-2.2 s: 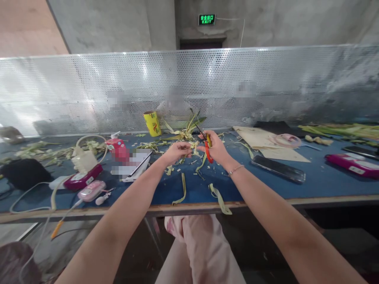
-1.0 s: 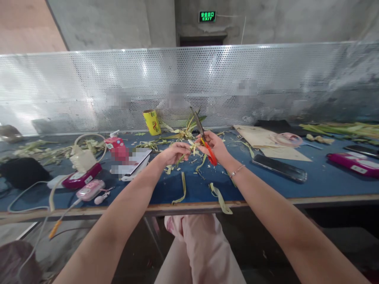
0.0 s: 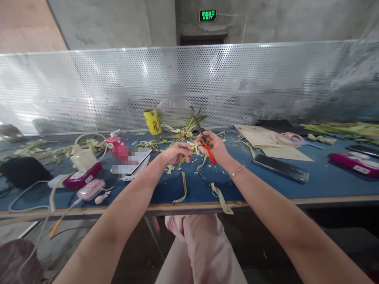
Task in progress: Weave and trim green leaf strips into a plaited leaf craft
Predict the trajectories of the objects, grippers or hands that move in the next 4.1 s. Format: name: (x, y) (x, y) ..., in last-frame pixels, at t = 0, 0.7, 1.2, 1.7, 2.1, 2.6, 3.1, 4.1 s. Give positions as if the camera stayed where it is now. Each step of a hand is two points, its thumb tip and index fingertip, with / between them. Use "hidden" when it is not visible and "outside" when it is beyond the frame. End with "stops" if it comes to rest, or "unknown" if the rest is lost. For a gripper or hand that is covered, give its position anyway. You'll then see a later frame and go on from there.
red and yellow handled scissors: (205, 143) (206, 141) (206, 141) (204, 145) (205, 147) (205, 146) (199, 147) (199, 147)
small plaited leaf piece: (194, 147) (194, 146) (188, 138) (180, 138) (164, 141) (163, 136) (175, 133) (178, 138)
left hand: (192, 154)/(192, 152) (191, 153)/(191, 150) (189, 143)/(186, 143) (184, 139)/(180, 138) (165, 137)/(157, 135) (169, 139)/(159, 127) (177, 136)/(172, 135) (185, 142)/(184, 138)

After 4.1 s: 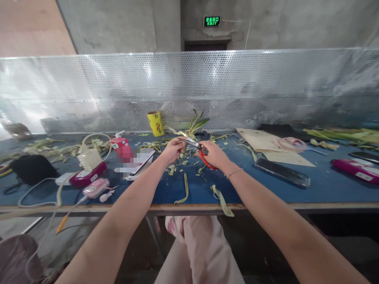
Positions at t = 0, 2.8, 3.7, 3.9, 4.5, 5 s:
red and yellow handled scissors: (201, 149) (207, 151) (208, 151) (209, 152) (211, 141) (199, 140)
left hand: (188, 144)/(186, 140) (174, 137)/(177, 139) (176, 138)/(178, 140) stops
right hand: (195, 155)/(197, 145) (210, 154)/(213, 152) (214, 156)/(217, 151) (213, 157)/(219, 152) (215, 146)/(212, 140) (204, 145)/(204, 148)

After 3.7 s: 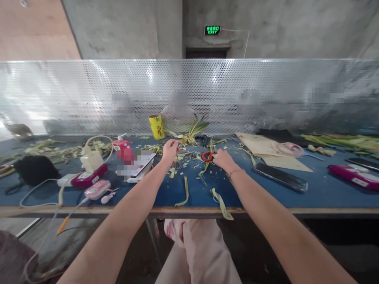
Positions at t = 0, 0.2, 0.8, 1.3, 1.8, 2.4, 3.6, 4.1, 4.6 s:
red and yellow handled scissors: (208, 155) (210, 156) (211, 145) (200, 144) (203, 136) (203, 139) (197, 153) stops
bunch of green corn husks: (193, 133) (193, 133) (193, 133) (193, 133) (193, 133) (193, 133) (183, 132) (183, 147) (177, 148)
left hand: (177, 141)/(179, 143) (178, 141)/(179, 144) (179, 141)/(180, 144) (179, 140)/(181, 144) (182, 137)/(183, 143) (182, 138)/(185, 143) (178, 143)/(179, 141) (171, 144)/(170, 136) (157, 133)/(157, 130)
right hand: (214, 159)/(218, 154) (214, 161)/(219, 156) (216, 150)/(213, 144) (205, 148)/(204, 152) (208, 146)/(209, 149) (211, 147)/(209, 149) (189, 129)/(188, 128) (195, 148)/(193, 151) (182, 152)/(178, 142)

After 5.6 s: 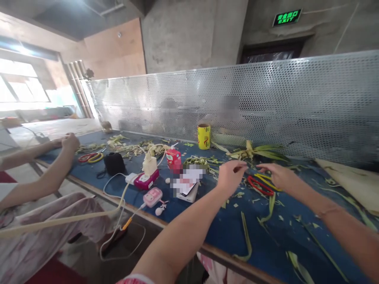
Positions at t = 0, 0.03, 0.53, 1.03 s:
left hand: (247, 167)/(248, 168) (247, 167)/(248, 171) (247, 162)/(250, 168) (261, 177)/(251, 184)

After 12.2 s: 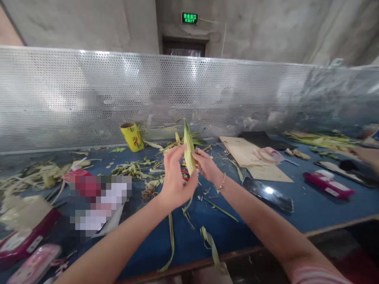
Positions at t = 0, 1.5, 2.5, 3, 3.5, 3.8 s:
broad corn husk leaf with long tip: (189, 150) (169, 170) (180, 161) (185, 162) (179, 165) (178, 164)
left hand: (192, 169)/(184, 152) (170, 172)/(168, 175) (184, 180)/(174, 175) (179, 177)/(175, 176) (175, 172)/(174, 175) (175, 172)/(173, 176)
right hand: (190, 153)/(191, 157) (179, 195)/(175, 179) (183, 183)/(181, 183) (184, 183)/(181, 181) (182, 177)/(185, 181) (183, 178)/(185, 181)

